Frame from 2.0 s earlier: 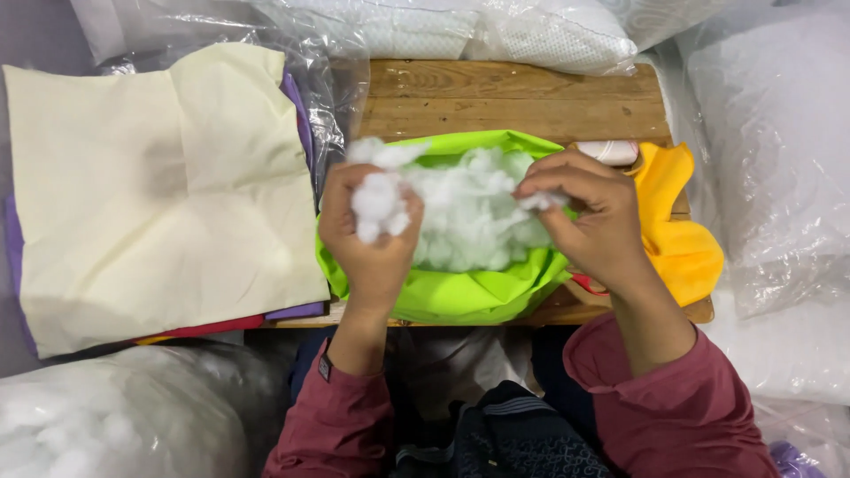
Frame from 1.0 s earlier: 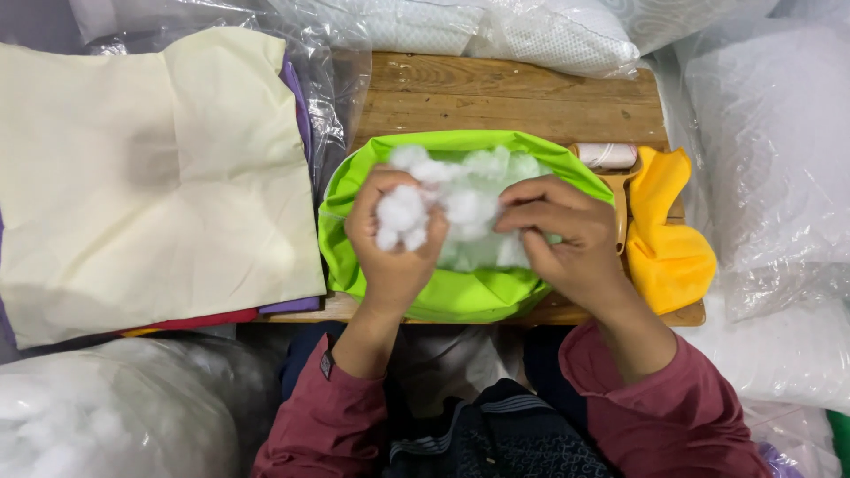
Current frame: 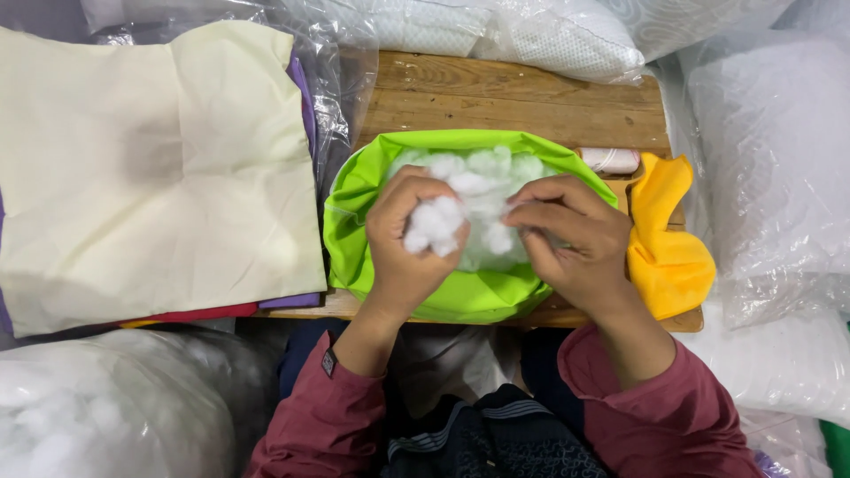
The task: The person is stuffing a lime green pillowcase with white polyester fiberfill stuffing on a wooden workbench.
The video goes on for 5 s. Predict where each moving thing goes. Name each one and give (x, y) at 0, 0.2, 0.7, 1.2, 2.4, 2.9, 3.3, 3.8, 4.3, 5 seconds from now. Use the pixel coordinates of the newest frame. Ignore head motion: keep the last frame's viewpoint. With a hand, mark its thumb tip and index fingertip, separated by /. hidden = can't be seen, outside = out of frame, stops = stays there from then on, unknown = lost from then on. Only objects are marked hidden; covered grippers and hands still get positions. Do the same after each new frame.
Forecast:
white fiberfill stuffing: (458, 212) (449, 202) (449, 200) (489, 219) (474, 202) (479, 205) (494, 207) (492, 206) (502, 215) (513, 199)
left hand: (459, 211)/(455, 202) (371, 184)/(359, 184) (430, 189)/(424, 153) (487, 221)/(486, 214) (403, 167)/(374, 182) (464, 236)/(520, 180) (432, 196)/(461, 183) (431, 195)/(460, 185) (537, 265)/(492, 200) (445, 193)/(431, 183)
right hand: (518, 213)/(505, 223) (577, 178)/(561, 184) (527, 234)/(501, 222) (531, 204)/(516, 211) (577, 167)/(562, 180) (505, 226)/(480, 229) (544, 193)/(531, 203) (512, 203)/(502, 200) (507, 195)/(526, 205) (561, 158)/(605, 150)

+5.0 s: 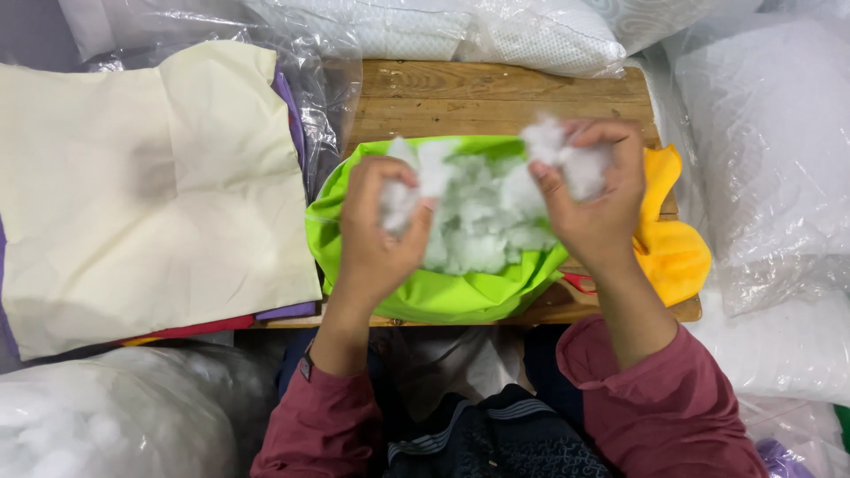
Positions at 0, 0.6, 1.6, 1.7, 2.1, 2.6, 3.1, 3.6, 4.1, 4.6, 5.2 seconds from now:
lime green pillowcase: (452, 230) (452, 230) (449, 232) (445, 235) (423, 219) (432, 233) stops
white fiberfill stuffing: (478, 199) (452, 204) (440, 222) (440, 222) (440, 222) (440, 222) (434, 208) (436, 219) (436, 213) (438, 221) (419, 220)
left hand: (423, 196)/(408, 188) (362, 203)/(397, 195) (331, 195)/(348, 230) (332, 191)/(359, 223) (298, 182)/(330, 188) (254, 210)/(256, 207) (414, 244)/(404, 242) (398, 209)/(385, 190) (420, 233)/(416, 216) (408, 237)/(400, 172) (381, 235)/(389, 208)
right hand: (537, 156)/(579, 146) (497, 191)/(493, 160) (551, 178)/(531, 193) (543, 183)/(517, 196) (543, 189)/(524, 186) (544, 243)/(549, 181) (461, 251)/(454, 230) (480, 210)/(489, 156) (455, 260)/(439, 243) (495, 219)/(485, 197) (455, 230)/(451, 218)

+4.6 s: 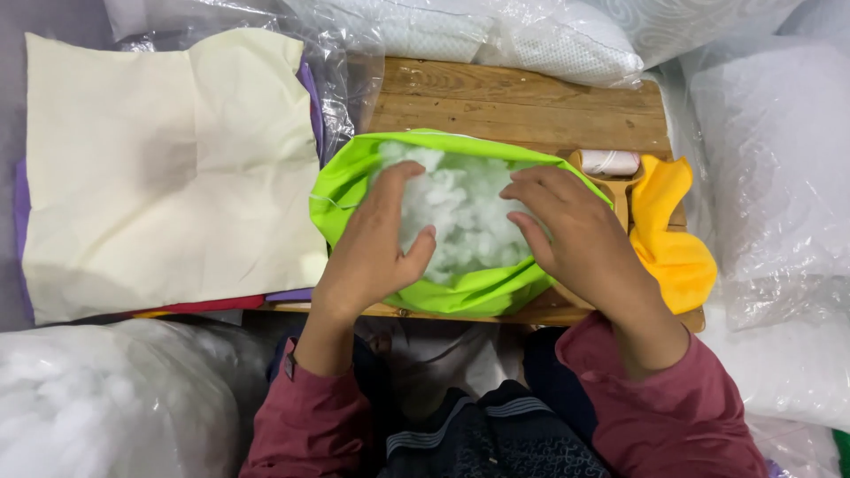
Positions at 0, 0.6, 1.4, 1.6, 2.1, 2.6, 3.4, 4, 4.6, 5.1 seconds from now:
white fiberfill stuffing: (458, 212) (438, 212) (389, 260) stops
handful of white fiberfill: hidden hidden hidden hidden outside outside (525, 210) (470, 196) (415, 172) (470, 211)
left hand: (427, 227)/(424, 164) (401, 224)/(411, 198) outside outside outside outside (572, 310)/(476, 124) (476, 185)/(477, 175) (407, 169)/(405, 147) (472, 198)/(477, 183)
right hand: (513, 215)/(504, 193) (472, 224)/(469, 213) outside (88, 447)/outside outside outside (502, 228)/(512, 161) (495, 203)/(499, 194) (499, 214)/(492, 205) (492, 212)/(477, 201)

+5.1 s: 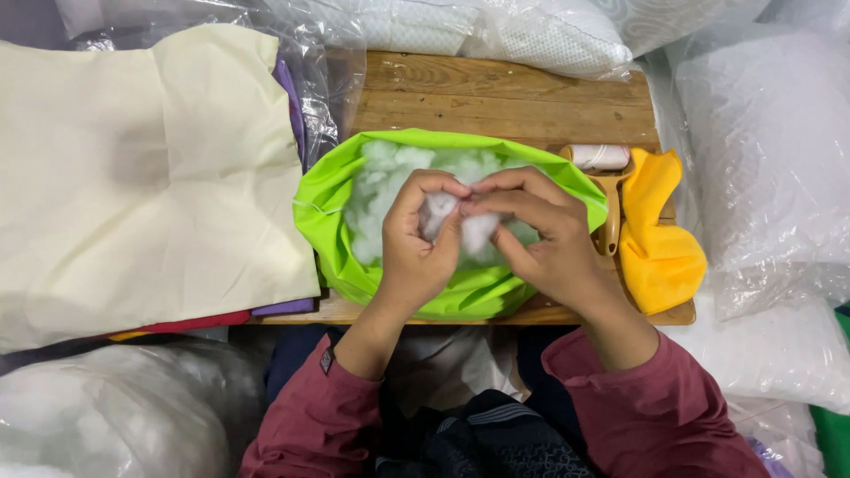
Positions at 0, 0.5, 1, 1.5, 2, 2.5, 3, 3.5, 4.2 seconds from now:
white fiberfill stuffing: (425, 199) (425, 199) (425, 199) (425, 199) (460, 213) (451, 218) (459, 228) stops
handful of white fiberfill: (458, 219) (403, 178) (465, 214) (463, 179) hidden hidden hidden hidden hidden
left hand: (460, 204)/(464, 190) (389, 193)/(372, 143) (464, 221)/(472, 204) (409, 189)/(411, 150) (428, 227)/(441, 192) (425, 208)/(433, 189) (304, 155)/(341, 204) (273, 168)/(327, 155) (217, 178)/(221, 148)
right hand: (481, 219)/(466, 209) (504, 182)/(513, 168) (472, 216)/(472, 201) (526, 179)/(526, 164) (522, 218)/(502, 191) (480, 232)/(467, 226) (576, 158)/(549, 197) (559, 234)/(542, 175) (625, 164)/(614, 164)

